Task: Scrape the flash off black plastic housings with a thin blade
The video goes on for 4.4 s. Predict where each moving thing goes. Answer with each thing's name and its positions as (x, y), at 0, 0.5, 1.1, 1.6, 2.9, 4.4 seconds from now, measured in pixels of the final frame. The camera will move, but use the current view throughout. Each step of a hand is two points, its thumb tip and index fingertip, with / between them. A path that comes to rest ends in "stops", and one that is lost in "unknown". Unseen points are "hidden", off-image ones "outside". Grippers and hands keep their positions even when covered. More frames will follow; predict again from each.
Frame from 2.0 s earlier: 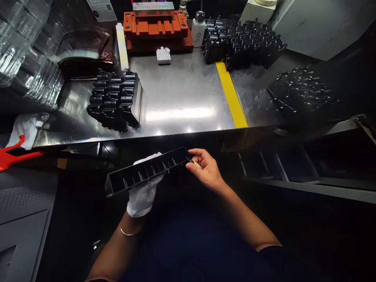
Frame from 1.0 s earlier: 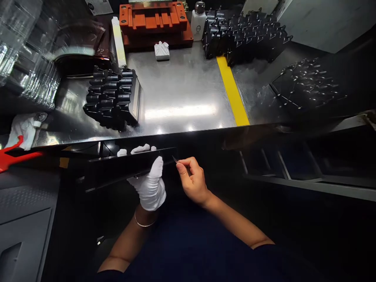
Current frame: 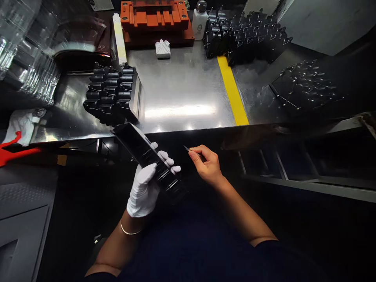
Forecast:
black plastic housing: (150, 161) (166, 159) (168, 181) (163, 200) (177, 166) (176, 178)
thin metal scraping blade: (191, 152) (189, 177) (202, 147) (205, 157) (210, 161) (213, 165)
left hand: (155, 157)/(156, 147) (165, 153)/(165, 147) (168, 177)/(176, 168) (167, 194)/(180, 187) (178, 179)/(166, 157) (167, 182)/(166, 169)
right hand: (191, 155)/(189, 156) (184, 180)/(181, 180) (197, 147)/(195, 148) (195, 170)/(195, 167) (192, 173)/(201, 166) (203, 168)/(208, 174)

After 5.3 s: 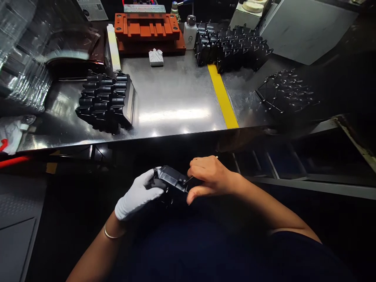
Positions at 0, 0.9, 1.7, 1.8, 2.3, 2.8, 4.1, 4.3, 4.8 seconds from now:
black plastic housing: (172, 186) (174, 187) (158, 166) (160, 168) (161, 170) (159, 169) (160, 170) (160, 171) (163, 185)
thin metal scraping blade: (197, 172) (197, 181) (189, 161) (185, 161) (186, 162) (186, 166) (189, 179) (190, 174) (207, 156)
left hand: (165, 189)/(167, 173) (169, 188)/(171, 174) (158, 165)/(163, 158) (159, 165)/(165, 158) (161, 167)/(166, 161) (159, 168)/(164, 163) (164, 173)/(166, 169) (164, 172)/(168, 167) (162, 173)/(175, 174)
right hand: (189, 205)/(194, 182) (190, 199)/(203, 185) (184, 156)/(177, 157) (183, 159)/(175, 156) (182, 162)/(184, 165) (182, 169)/(182, 170) (180, 191)/(194, 183) (181, 189)/(192, 180) (192, 170)/(192, 150)

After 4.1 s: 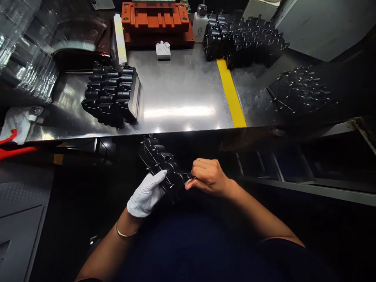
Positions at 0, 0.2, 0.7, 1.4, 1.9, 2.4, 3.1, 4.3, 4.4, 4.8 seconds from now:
black plastic housing: (163, 167) (163, 167) (166, 181) (155, 161) (160, 164) (161, 170) (160, 169) (163, 168) (163, 167) (159, 165)
thin metal scraping blade: (193, 177) (194, 172) (212, 154) (198, 166) (199, 162) (203, 160) (196, 167) (200, 162) (196, 161) (186, 163)
left hand: (167, 170)/(170, 166) (167, 169)/(171, 164) (165, 169)/(178, 171) (161, 164)/(163, 161) (162, 165)/(166, 155) (165, 178)/(167, 172) (164, 170)/(164, 167) (156, 165)/(163, 154) (153, 163)/(160, 152) (156, 166)/(156, 158)
right hand: (184, 188)/(197, 181) (185, 187)/(196, 178) (197, 168)/(197, 148) (185, 171)/(179, 166) (184, 161)/(184, 166) (201, 163)/(199, 164) (181, 180)/(192, 177) (198, 163)/(194, 175) (193, 156)/(186, 167) (179, 160)/(179, 173)

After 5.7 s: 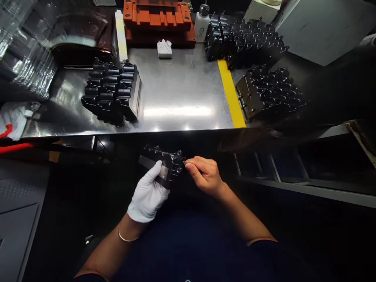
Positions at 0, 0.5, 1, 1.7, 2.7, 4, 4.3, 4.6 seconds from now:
black plastic housing: (162, 164) (160, 165) (162, 166) (162, 165) (161, 165) (140, 161) (140, 163) (150, 161)
thin metal scraping blade: (189, 164) (189, 164) (189, 168) (190, 166) (193, 156) (188, 170) (188, 167) (197, 150)
left hand: (159, 166)/(166, 152) (159, 166)/(167, 153) (161, 168)/(168, 154) (161, 168)/(169, 155) (164, 170)/(163, 164) (169, 169)/(156, 152) (170, 172)/(155, 153) (167, 166)/(165, 164)
right hand: (187, 166)/(183, 170) (188, 167)/(183, 169) (189, 169)/(184, 172) (190, 169)/(187, 171) (194, 151)/(188, 156) (186, 170)/(191, 184) (186, 165)/(186, 175) (193, 154)/(192, 146)

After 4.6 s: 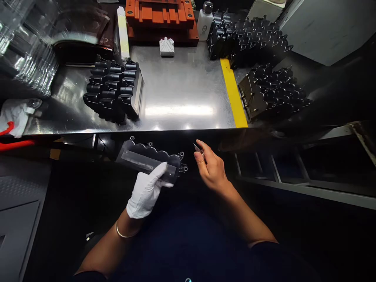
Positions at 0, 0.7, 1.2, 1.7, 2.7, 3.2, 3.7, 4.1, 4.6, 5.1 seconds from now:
black plastic housing: (152, 161) (151, 162) (164, 167) (165, 167) (166, 166) (170, 167) (182, 180) (168, 170) (173, 187) (169, 187)
thin metal scraping blade: (199, 150) (203, 169) (208, 169) (209, 169) (210, 164) (212, 163) (218, 170) (197, 161) (197, 174) (189, 171)
left hand: (168, 165)/(166, 164) (172, 167)/(171, 166) (174, 168)/(178, 165) (175, 168)/(180, 166) (171, 166)/(176, 164) (173, 167)/(176, 167) (174, 168)/(181, 177) (163, 159)/(164, 167) (175, 169)/(169, 178) (170, 168)/(165, 177)
right hand: (195, 154)/(193, 145) (187, 174)/(191, 178) (191, 179)/(200, 180) (191, 180)/(201, 181) (188, 190)/(197, 173) (186, 192)/(202, 176) (189, 194)/(186, 166) (184, 161)/(180, 156) (185, 173)/(182, 175) (188, 171)/(176, 166)

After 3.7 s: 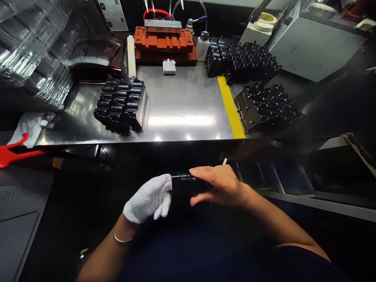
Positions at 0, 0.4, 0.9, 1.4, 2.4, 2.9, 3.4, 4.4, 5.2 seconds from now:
black plastic housing: (183, 190) (170, 180) (175, 197) (171, 197) (173, 198) (174, 199) (175, 200) (175, 198) (176, 196)
thin metal scraping blade: (217, 180) (197, 171) (197, 184) (190, 181) (187, 183) (187, 189) (186, 185) (189, 189) (188, 187)
left hand: (175, 177)/(182, 187) (165, 168)/(165, 176) (177, 179)/(171, 188) (171, 178)/(166, 186) (170, 180)/(166, 188) (171, 181)/(166, 189) (171, 183)/(168, 190) (172, 180)/(167, 187) (173, 179)/(168, 187)
right hand: (190, 204)/(187, 177) (185, 171)/(181, 166) (186, 182)/(183, 185) (189, 181)/(178, 176) (188, 180)/(186, 189) (188, 186)/(190, 199) (187, 183)/(186, 193) (192, 187)/(191, 197) (191, 185)/(190, 194)

